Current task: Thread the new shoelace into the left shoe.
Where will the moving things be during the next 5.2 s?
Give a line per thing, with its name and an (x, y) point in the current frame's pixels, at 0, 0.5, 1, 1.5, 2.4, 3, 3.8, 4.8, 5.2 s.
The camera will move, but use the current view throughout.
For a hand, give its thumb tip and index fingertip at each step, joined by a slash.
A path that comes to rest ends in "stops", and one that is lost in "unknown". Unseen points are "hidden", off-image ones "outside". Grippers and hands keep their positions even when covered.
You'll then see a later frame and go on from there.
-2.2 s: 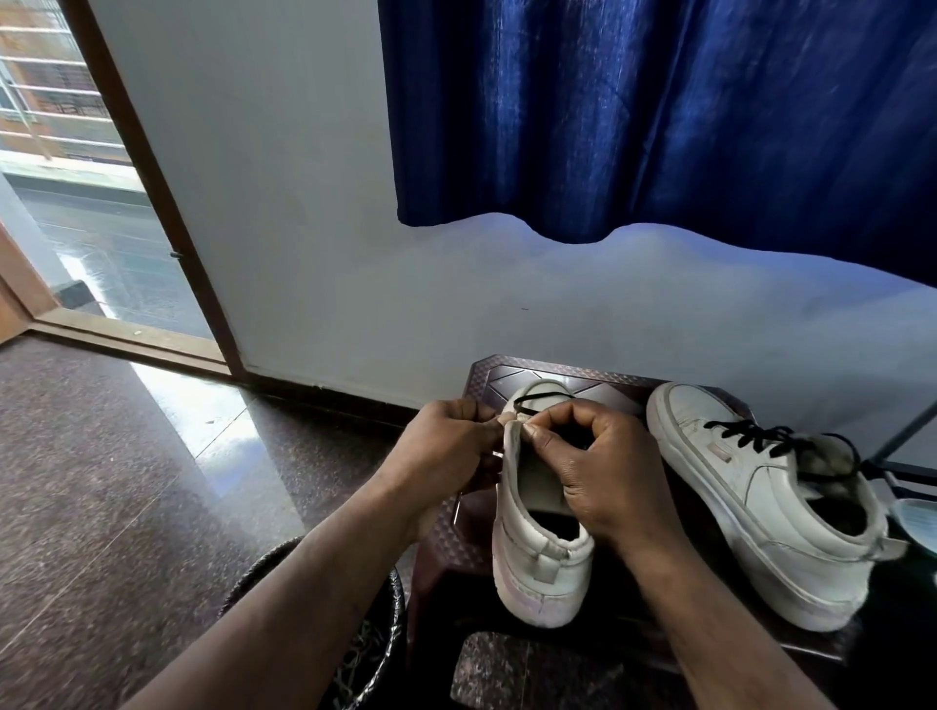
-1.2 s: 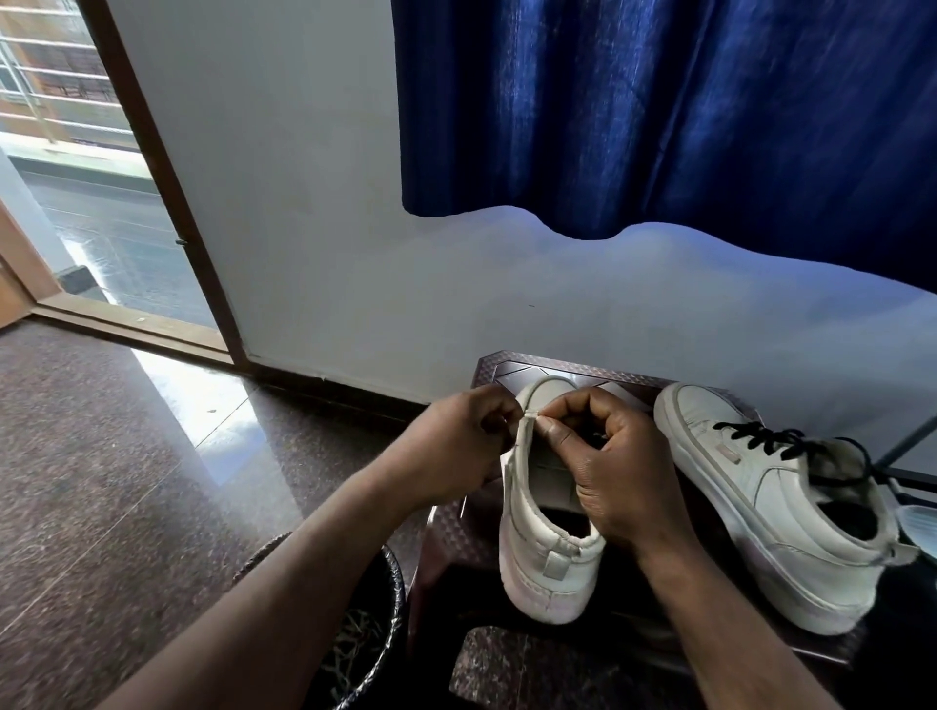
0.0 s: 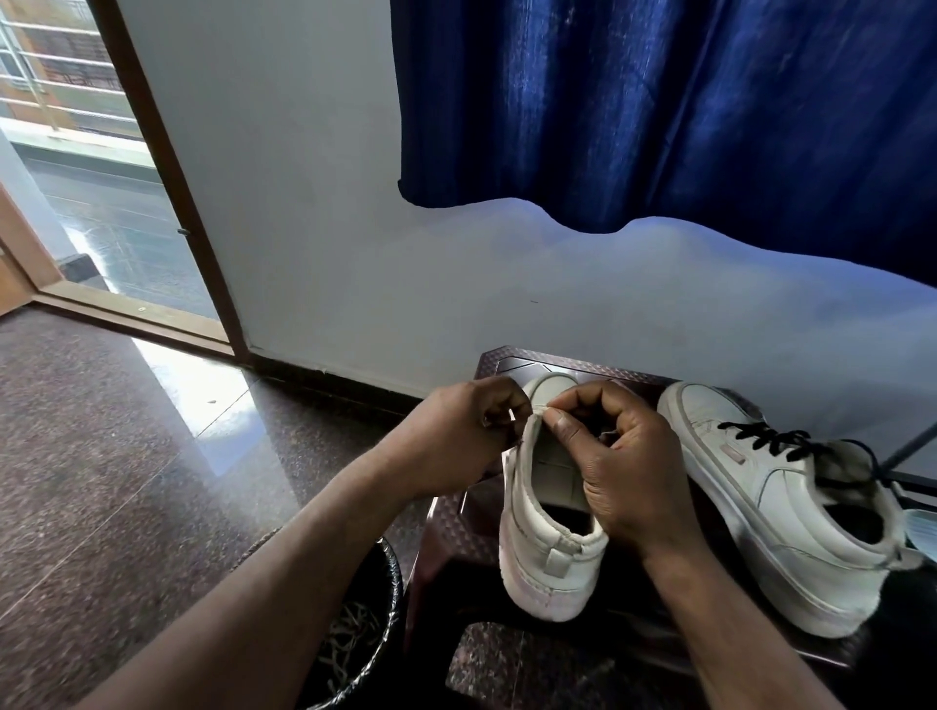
black shoelace: (517, 425) (555, 424) (553, 420) (569, 424) (570, 425) (575, 415) (625, 385) (591, 409) (576, 419)
left hand: (518, 429)/(528, 426) (503, 450)/(515, 436) (504, 441)/(515, 443) (537, 428)/(528, 445) (493, 424)/(517, 426) (593, 391)/(573, 371) (585, 393)/(590, 419) (591, 383)/(585, 389) (591, 382)/(585, 370)
right hand: (548, 416)/(552, 415) (587, 393)/(579, 401) (574, 431)/(573, 434) (593, 438)/(590, 424) (601, 438)/(590, 422) (571, 413)/(554, 406) (768, 343)/(763, 334) (646, 371)/(682, 391) (633, 376)/(644, 440)

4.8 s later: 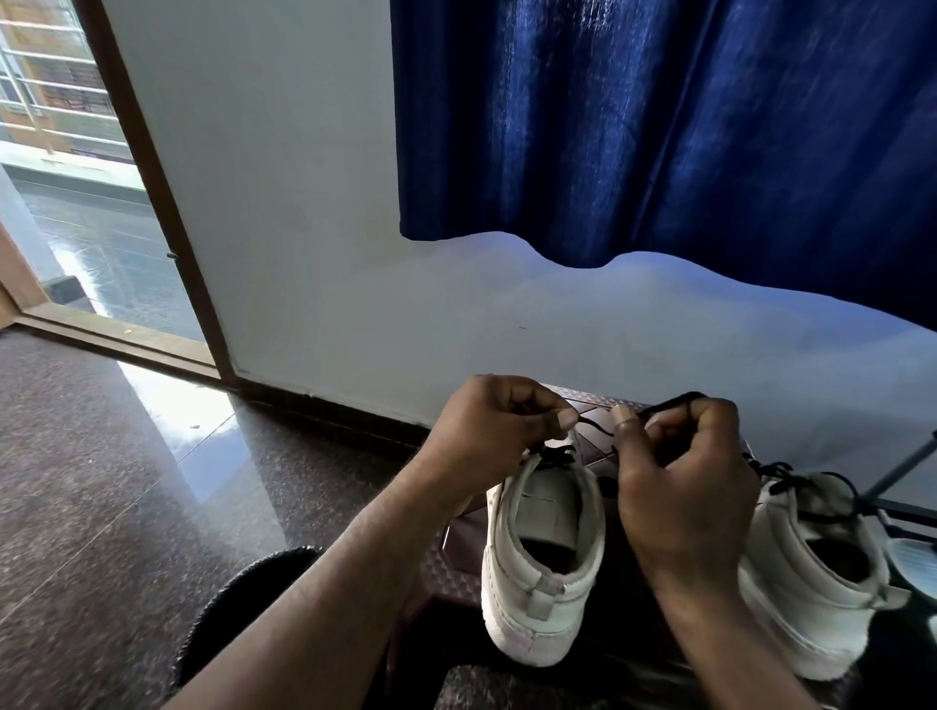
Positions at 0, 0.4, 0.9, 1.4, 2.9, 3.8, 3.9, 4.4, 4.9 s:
black shoelace: (574, 442) (559, 452) (565, 422) (549, 450) (551, 430) (542, 439) (541, 444) (559, 435) (566, 448)
left hand: (573, 416)/(568, 422) (574, 415)/(567, 403) (559, 398)/(556, 384) (551, 401)/(541, 416) (490, 416)/(490, 424) (489, 401)/(500, 399) (468, 397)/(467, 394) (541, 415)/(539, 411) (577, 424)/(567, 436)
right hand: (627, 405)/(663, 425) (615, 409)/(628, 473) (542, 447)/(540, 447) (571, 429)/(563, 438) (727, 392)/(726, 413) (631, 416)/(621, 439) (618, 422)/(612, 444) (607, 421)/(597, 444) (597, 429)/(594, 446)

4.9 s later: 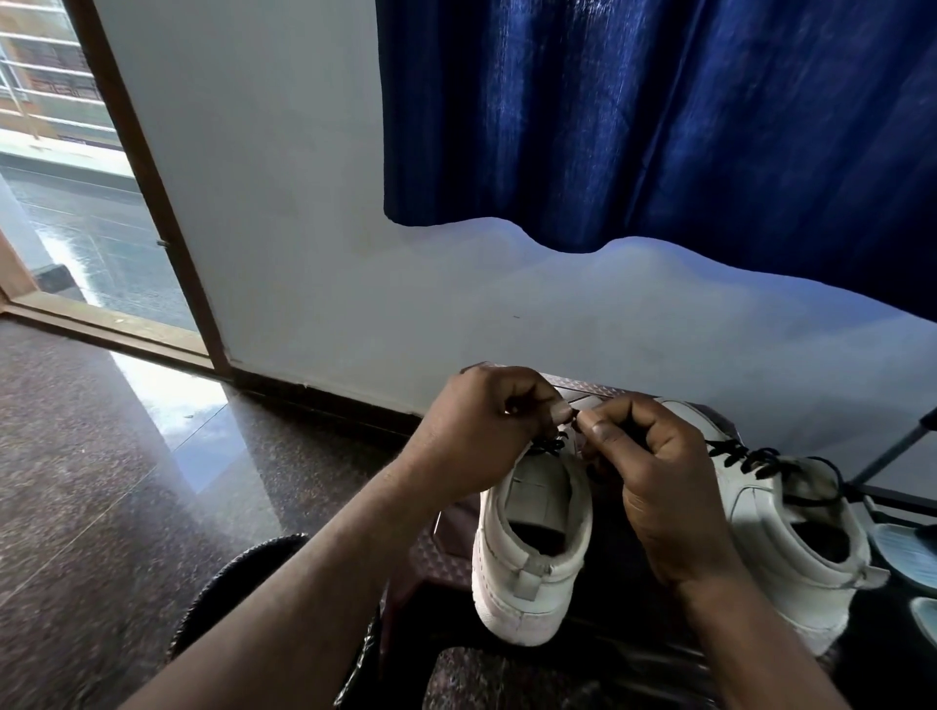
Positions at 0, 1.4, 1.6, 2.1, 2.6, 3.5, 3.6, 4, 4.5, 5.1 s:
white sneaker: (531, 524) (543, 541) (543, 541) (537, 543) (535, 539) (543, 534) stops
black shoelace: (556, 433) (570, 455) (569, 454) (561, 448) (565, 453) (573, 448) (570, 449) (609, 444) (675, 421) (542, 445)
left hand: (567, 409)/(557, 421) (564, 455)/(582, 449) (562, 454)/(573, 447) (557, 452)/(551, 442) (570, 464)/(551, 445) (557, 450)/(558, 437) (556, 451)/(557, 438) (555, 450)/(557, 435) (551, 445)/(555, 430) (542, 425)/(540, 414)
right hand: (587, 414)/(584, 430) (594, 469)/(568, 459) (595, 467)/(569, 457) (604, 441)/(567, 459) (590, 451)/(584, 456) (603, 434)/(579, 456) (588, 444)/(577, 470) (635, 420)/(610, 438) (643, 416)/(616, 431) (593, 433)/(574, 454)

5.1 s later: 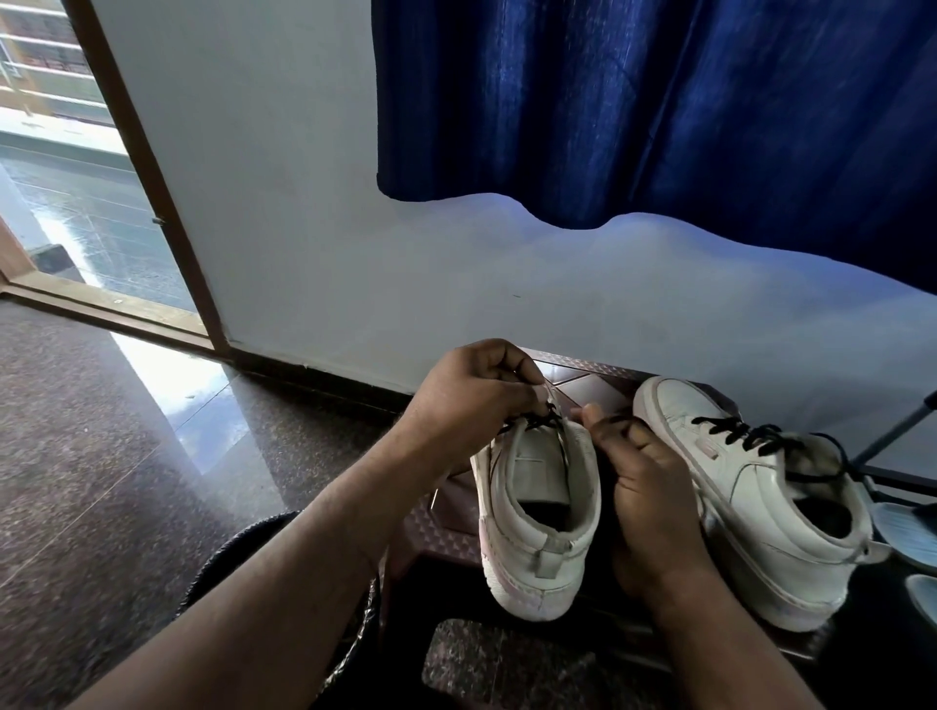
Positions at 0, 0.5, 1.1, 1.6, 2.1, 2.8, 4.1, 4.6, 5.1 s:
white sneaker: (537, 504) (537, 501) (537, 496) (533, 497) (519, 486) (519, 492) (518, 504) (519, 508) (519, 494)
black shoelace: (539, 420) (547, 418) (542, 418) (539, 417) (546, 409) (616, 406) (635, 380) (645, 378) (629, 409)
left hand: (539, 400)/(538, 389) (535, 391)/(529, 384) (519, 407)/(520, 400) (553, 442)/(508, 433) (527, 409)/(494, 411) (561, 376)/(562, 383) (591, 384)/(592, 384) (613, 394)/(609, 380) (593, 383)/(579, 370)
right hand: (591, 408)/(571, 430) (603, 398)/(577, 428) (611, 397)/(577, 417) (560, 425)/(569, 427) (632, 392)/(619, 408) (706, 346)/(705, 375) (714, 344)/(706, 366) (723, 345)/(717, 368) (705, 348)/(703, 357)

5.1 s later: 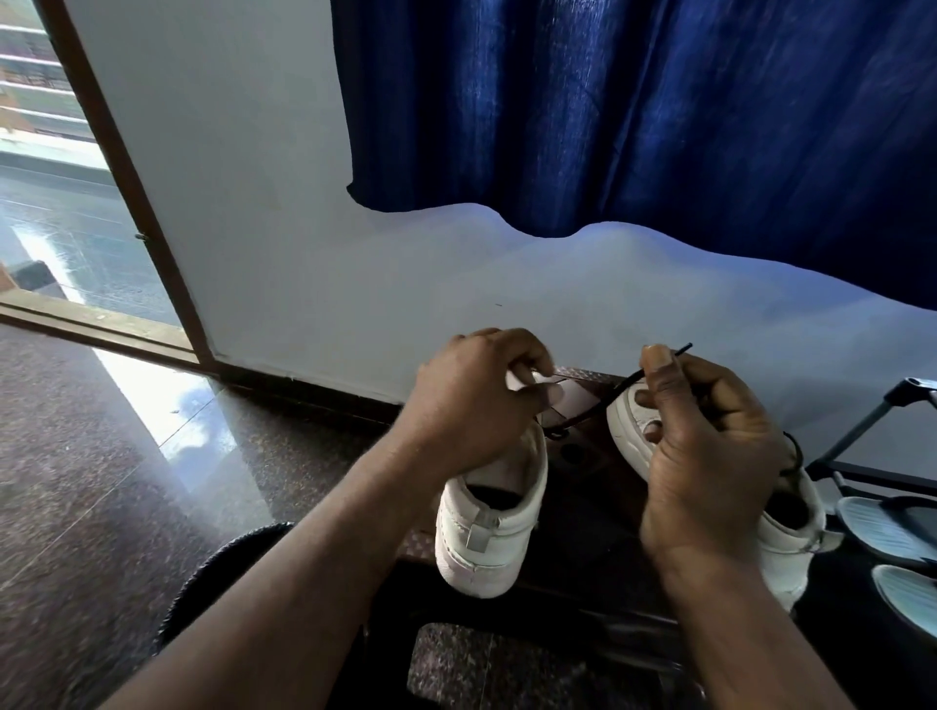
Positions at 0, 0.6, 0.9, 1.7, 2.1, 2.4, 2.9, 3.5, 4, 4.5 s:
black shoelace: (593, 410) (486, 408) (480, 409) (483, 411) (484, 406) (488, 407) (483, 405) (484, 406) (448, 423) (453, 428)
left hand: (561, 387)/(548, 374) (476, 410)/(454, 430) (470, 411)/(467, 425) (476, 411)/(467, 423) (475, 401)/(469, 422) (477, 395)/(467, 420) (471, 407)/(465, 416) (469, 404)/(465, 422) (413, 406)/(407, 404) (405, 445)/(393, 452)
right hand: (660, 351)/(659, 359) (488, 411)/(496, 409) (479, 421)/(485, 416) (489, 427)/(491, 405) (507, 430)/(502, 420) (496, 428)/(502, 411) (486, 430)/(482, 424) (488, 425)/(497, 416) (491, 425)/(493, 414) (499, 411)/(509, 403)

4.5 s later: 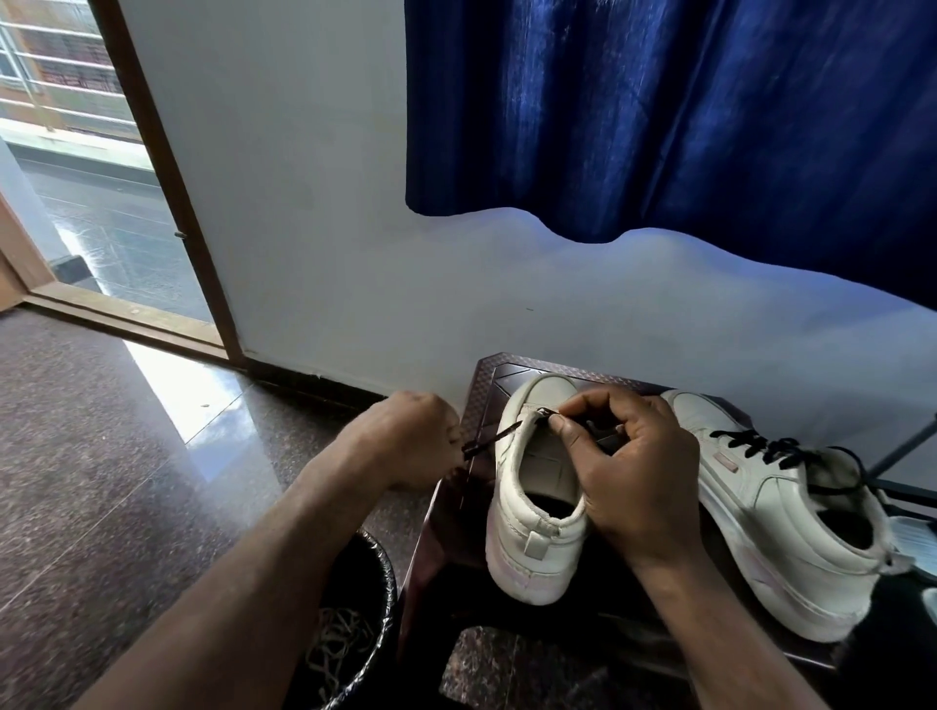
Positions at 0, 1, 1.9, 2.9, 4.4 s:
black shoelace: (501, 433) (559, 416) (542, 420) (571, 400) (585, 418)
left hand: (452, 449)/(443, 456) (506, 431)/(505, 438) (513, 427)/(512, 426) (549, 386)/(546, 367) (598, 396)/(590, 413)
right hand: (554, 419)/(567, 411) (593, 414)/(602, 387) (562, 434)/(565, 417) (634, 382)/(633, 376) (610, 401)/(595, 428)

